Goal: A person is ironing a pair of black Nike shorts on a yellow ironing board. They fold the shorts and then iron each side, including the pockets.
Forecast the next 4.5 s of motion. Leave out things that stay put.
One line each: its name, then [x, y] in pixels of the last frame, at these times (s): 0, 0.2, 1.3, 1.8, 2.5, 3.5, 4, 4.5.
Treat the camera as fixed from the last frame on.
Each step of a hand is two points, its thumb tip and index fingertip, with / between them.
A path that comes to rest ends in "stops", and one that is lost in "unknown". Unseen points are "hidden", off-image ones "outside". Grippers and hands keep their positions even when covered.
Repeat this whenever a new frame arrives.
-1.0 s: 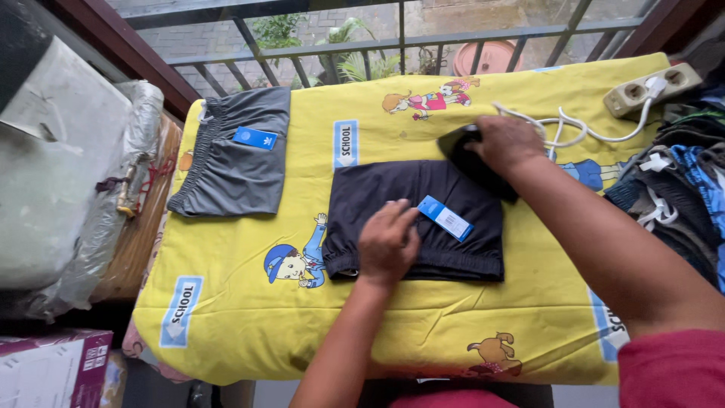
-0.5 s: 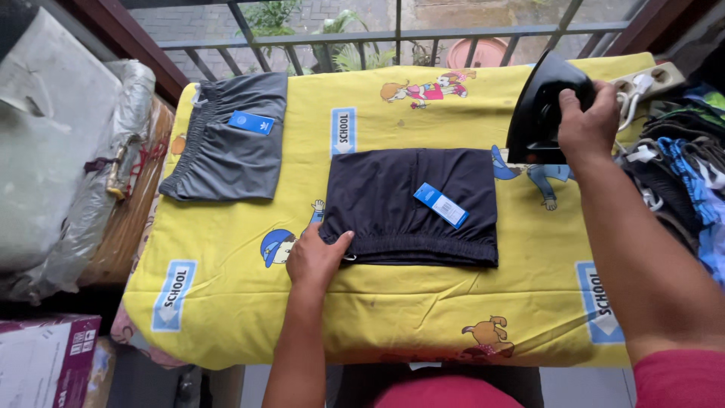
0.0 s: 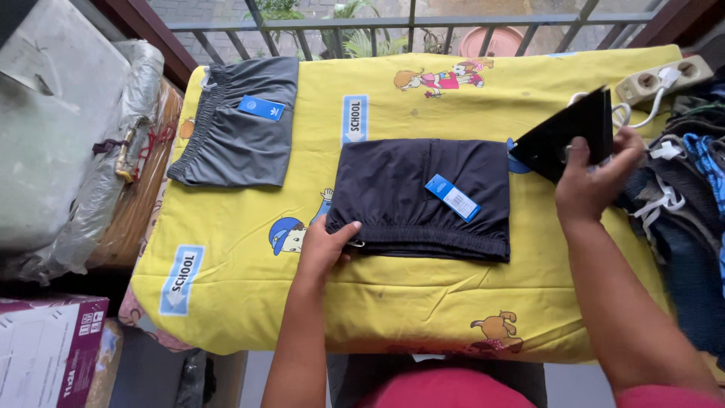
black clothes iron: [566, 138] [545, 149] [545, 149] [545, 149] [545, 149] hidden hidden hidden
folded black shorts with blue tag: [421, 198] [425, 203] [363, 179] [342, 188] [337, 195] [244, 118] [242, 126] [249, 125]
left hand: [359, 224]/[350, 225] [371, 233]/[359, 244] [324, 187]/[314, 195] [305, 204]/[299, 196] [298, 234]/[296, 223] [185, 153]/[171, 146] [195, 160]/[170, 145] [278, 169]/[239, 128]
right hand: [584, 141]/[623, 133] [500, 147]/[527, 126] [364, 123]/[375, 122] [348, 105]/[364, 110] [312, 135]/[326, 122] [239, 47]/[232, 30] [230, 71]/[230, 42] [272, 69]/[266, 46]

